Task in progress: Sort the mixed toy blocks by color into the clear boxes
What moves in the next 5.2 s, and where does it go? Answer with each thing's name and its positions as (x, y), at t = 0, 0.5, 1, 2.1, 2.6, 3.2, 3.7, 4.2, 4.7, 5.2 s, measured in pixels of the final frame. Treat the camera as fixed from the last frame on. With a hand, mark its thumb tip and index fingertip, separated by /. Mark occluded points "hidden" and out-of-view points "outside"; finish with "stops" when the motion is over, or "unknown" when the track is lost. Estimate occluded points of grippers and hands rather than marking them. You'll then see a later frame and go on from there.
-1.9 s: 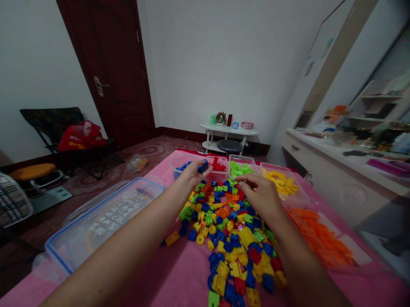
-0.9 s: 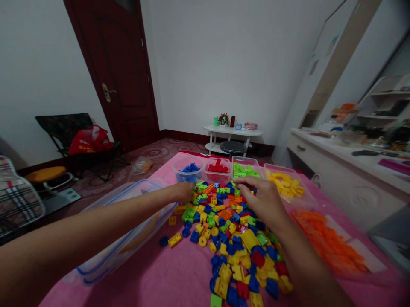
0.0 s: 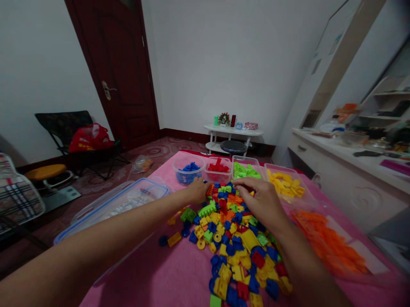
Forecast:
long green toy block: hidden (206, 210) (206, 210) (206, 210) (206, 210) (206, 210) (228, 207) (231, 197) (223, 192) (242, 174)
small green toy block: hidden hidden hidden hidden hidden hidden hidden (217, 187) (229, 186) hidden
left hand: (208, 199)/(211, 188) (183, 209)/(193, 200) (174, 225)/(185, 216) (189, 194)/(199, 191) (207, 204)/(210, 195) (227, 196)/(228, 192) (222, 204)/(225, 201) (220, 192)/(218, 187) (229, 185)/(228, 186) (215, 183)/(218, 182)
right hand: (240, 186)/(231, 185) (237, 188)/(227, 187) (237, 189)/(227, 188) (169, 261)/(163, 259) (207, 229)/(203, 230) (252, 207)/(251, 208) (233, 212)/(231, 202) (234, 202)/(236, 195) (228, 195)/(231, 197) (241, 174)/(248, 179)

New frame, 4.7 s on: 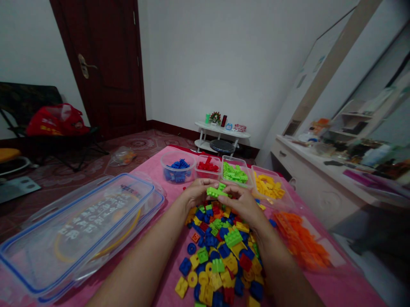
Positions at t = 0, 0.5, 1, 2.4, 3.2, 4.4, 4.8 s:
long green toy block: (217, 193) (234, 175) (232, 169) hidden hidden hidden hidden
orange toy block: hidden hidden hidden hidden hidden (234, 209) (284, 197)
left hand: (221, 186)/(219, 186) (206, 182)/(208, 181) (211, 189)/(213, 182) (224, 181)/(224, 173) (204, 186)/(208, 184) stops
right hand: (220, 196)/(223, 197) (233, 174)/(238, 180) (232, 173)/(233, 174) unknown

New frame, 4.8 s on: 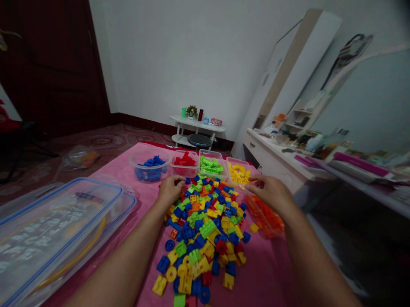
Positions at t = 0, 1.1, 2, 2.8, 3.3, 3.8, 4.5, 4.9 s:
bunch of red toy blocks: hidden hidden (213, 188) (233, 190) (222, 201) (208, 194) (208, 193) (210, 187)
left hand: (182, 182)/(185, 180) (182, 182)/(185, 180) (182, 182)/(185, 180) (186, 180)/(190, 179) (188, 204)/(190, 199) (186, 192)/(190, 192) (193, 182)/(196, 184) (199, 171)/(202, 183)
right hand: (247, 186)/(249, 181) (244, 257)/(239, 246) (205, 189)/(202, 189) (229, 192)/(227, 191) (217, 207)/(213, 206) (208, 196)/(204, 189) (209, 196)/(205, 187) (204, 190)/(203, 181)

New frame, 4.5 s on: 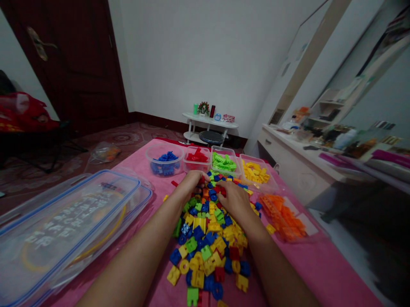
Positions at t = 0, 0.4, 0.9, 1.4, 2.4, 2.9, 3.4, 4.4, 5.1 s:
bunch of red toy blocks: (221, 190) (223, 183) (205, 181) (199, 145) hidden hidden hidden hidden hidden
yellow toy block: hidden hidden hidden hidden hidden (218, 182) (244, 177) (256, 164) hidden
left hand: (205, 178)/(208, 180) (212, 167)/(214, 180) (214, 170)/(215, 172) (208, 143)/(206, 140) (211, 178)/(213, 176) (217, 181)/(214, 176) (219, 199)/(227, 198) (205, 160)/(204, 164) (193, 154)/(193, 157)
right hand: (221, 193)/(218, 184) (217, 186)/(216, 178) (240, 166)/(241, 159) (246, 167)/(245, 162) (223, 190)/(219, 184) (214, 186)/(214, 179) (235, 176)/(236, 177) (249, 165)/(253, 162) unknown

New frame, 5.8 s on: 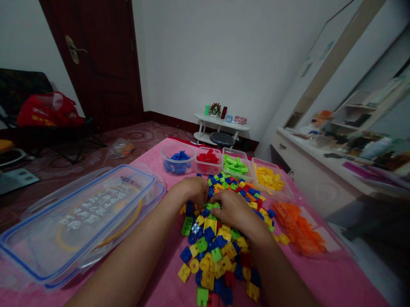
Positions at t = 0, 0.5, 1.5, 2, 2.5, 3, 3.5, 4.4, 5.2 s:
green toy block: (214, 206) (223, 181) (242, 165) hidden hidden hidden hidden hidden hidden
left hand: (200, 210)/(205, 206) (219, 176)/(219, 172) (207, 173)/(206, 176) (199, 156)/(200, 160) (193, 175)/(195, 173) (190, 184)/(190, 183) (199, 183)/(201, 184) (196, 185)/(199, 184) (211, 202)/(213, 195)
right hand: (215, 209)/(211, 202) (221, 185)/(219, 182) (238, 165)/(237, 161) (180, 199)/(177, 189) (203, 201)/(209, 199) (205, 190)/(199, 185) (210, 199)/(213, 197) (222, 160)/(222, 148) (226, 198)/(223, 190)

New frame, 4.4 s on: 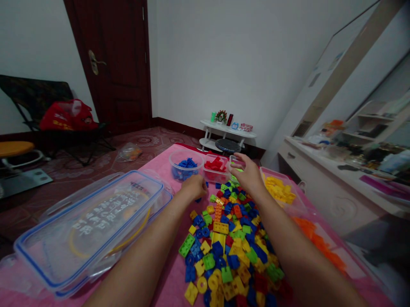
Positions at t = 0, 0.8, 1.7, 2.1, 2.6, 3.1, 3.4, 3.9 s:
bunch of orange toy blocks: (218, 212) (222, 207) (240, 207) (239, 203) (304, 214) hidden hidden hidden
left hand: (204, 193)/(206, 192) (219, 212)/(220, 205) (220, 220)/(223, 214) (236, 195)/(230, 189) (235, 195)/(233, 191) (239, 210)/(240, 211) (241, 221)/(242, 219) (234, 202)/(232, 206)
right hand: (231, 169)/(231, 157) (235, 209)/(232, 200) (235, 210)/(234, 205) (232, 207)/(228, 202) (299, 213)/(300, 212) (278, 230)/(270, 227) (258, 230)/(250, 221) (259, 226)/(255, 213)

